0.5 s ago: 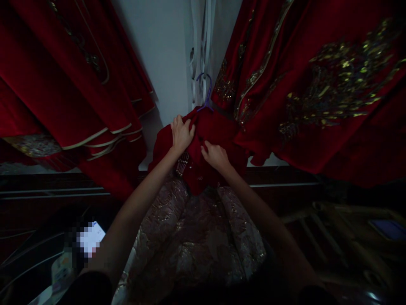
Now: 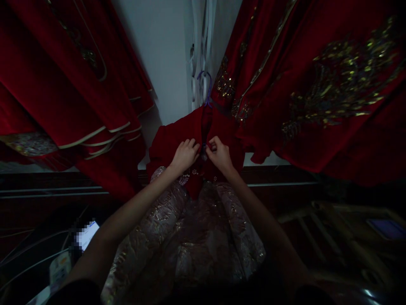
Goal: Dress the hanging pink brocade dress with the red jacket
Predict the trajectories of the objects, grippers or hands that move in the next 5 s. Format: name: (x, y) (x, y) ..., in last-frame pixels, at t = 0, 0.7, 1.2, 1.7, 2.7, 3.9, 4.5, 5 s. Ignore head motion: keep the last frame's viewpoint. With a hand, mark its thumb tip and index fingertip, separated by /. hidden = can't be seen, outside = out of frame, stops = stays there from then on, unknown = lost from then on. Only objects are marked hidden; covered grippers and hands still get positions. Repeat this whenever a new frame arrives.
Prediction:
left hand: (198, 152)/(199, 147) (198, 149)/(196, 147) (201, 154)/(204, 154) (204, 153)/(205, 156) (205, 156)/(205, 155) (205, 168)/(202, 158) (196, 167)/(192, 156) (187, 157)/(182, 159)
right hand: (209, 146)/(210, 145) (207, 150)/(207, 145) (208, 150)/(207, 147) (207, 151)/(207, 146) (206, 153)/(208, 145) (212, 173)/(208, 164) (205, 184)/(207, 173) (196, 180)/(197, 173)

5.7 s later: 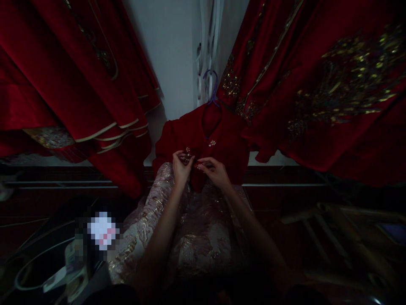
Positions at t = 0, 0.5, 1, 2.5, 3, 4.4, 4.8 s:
left hand: (192, 156)/(184, 152) (194, 156)/(189, 152) (190, 155)/(190, 153) (191, 158)/(192, 154) (192, 158)/(191, 154) (201, 171)/(202, 173) (202, 172)/(203, 166)
right hand: (200, 166)/(199, 162) (199, 163)/(198, 159) (195, 156)/(195, 152) (195, 156)/(193, 153) (195, 157)/(193, 154) (207, 175)/(209, 168) (208, 176)/(212, 172)

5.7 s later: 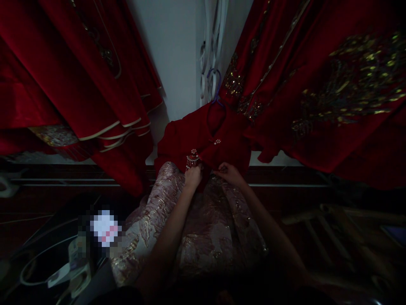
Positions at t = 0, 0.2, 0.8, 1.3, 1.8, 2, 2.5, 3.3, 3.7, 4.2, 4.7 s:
left hand: (200, 171)/(201, 169) (200, 172)/(200, 170) (200, 170)/(199, 168) (201, 171)/(200, 169) (200, 172)/(200, 170) (195, 170)/(197, 167) (200, 172)/(198, 169) (203, 174)/(201, 173) (192, 154)/(194, 154) (194, 155)/(195, 154) (196, 155)/(194, 156)
right hand: (214, 172)/(218, 171) (212, 172)/(216, 171) (213, 167)/(214, 165) (205, 168)/(204, 166) (205, 168)/(204, 165) (208, 170)/(206, 168) (208, 172)/(207, 167) (206, 174)/(205, 170) (213, 178)/(212, 175) stops

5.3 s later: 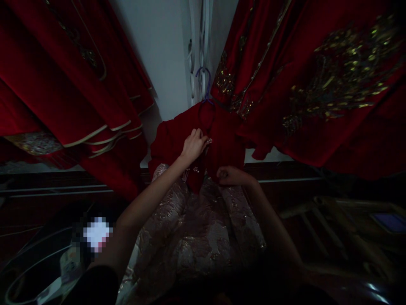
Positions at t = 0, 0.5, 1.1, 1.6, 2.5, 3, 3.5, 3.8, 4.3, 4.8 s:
red jacket: (199, 146) (200, 145) (203, 144) (200, 144) (201, 145) (199, 146) (199, 146) (200, 146) (189, 131) (191, 133)
left hand: (210, 143)/(208, 141) (211, 143)/(213, 143) (208, 141)/(208, 140) (210, 142)/(212, 142) (208, 141)/(206, 139) (209, 144)/(213, 142) (211, 142)/(211, 140) (198, 148)/(195, 149) (187, 137)/(182, 130) (169, 136)/(162, 135)
right hand: (221, 183)/(218, 179) (225, 179)/(220, 174) (219, 127)/(218, 126) (219, 131)/(218, 130) (220, 141)/(219, 140) (217, 162)/(215, 160) (216, 156)/(215, 154) (200, 128)/(204, 124) unknown

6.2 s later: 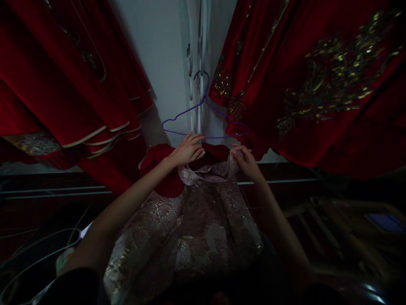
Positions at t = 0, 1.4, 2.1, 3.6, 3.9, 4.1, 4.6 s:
red jacket: (166, 168) (166, 168) (166, 168) hidden hidden (159, 160) (176, 148)
pink brocade dress: (195, 225) (196, 218) (187, 212) (187, 212) (187, 212) (188, 212) (194, 210)
left hand: (202, 151)/(201, 152) (210, 154)/(211, 154) (148, 135)/(151, 140) unknown
right hand: (235, 152)/(233, 152) (236, 121)/(234, 122) (234, 118)/(232, 118) (235, 117)/(234, 119) (236, 117)/(234, 119) (235, 118)/(233, 119) (230, 115)/(233, 124)

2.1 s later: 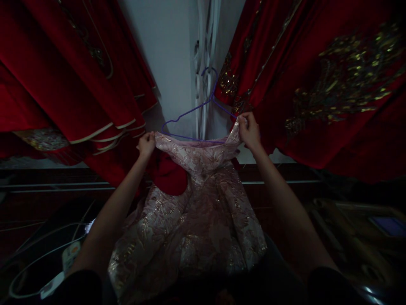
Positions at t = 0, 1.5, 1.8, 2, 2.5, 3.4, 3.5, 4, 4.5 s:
red jacket: (168, 173) hidden hidden (169, 159) (192, 147) (183, 143) (185, 141) (189, 135) (198, 139)
right hand: (241, 117)/(239, 118) (243, 117)/(241, 118) (243, 117)/(240, 118) (242, 118)/(240, 118) (237, 114)/(240, 124) (207, 125)/(213, 123) (211, 120)/(217, 117) (257, 115)/(255, 111) (228, 138)/(231, 135)

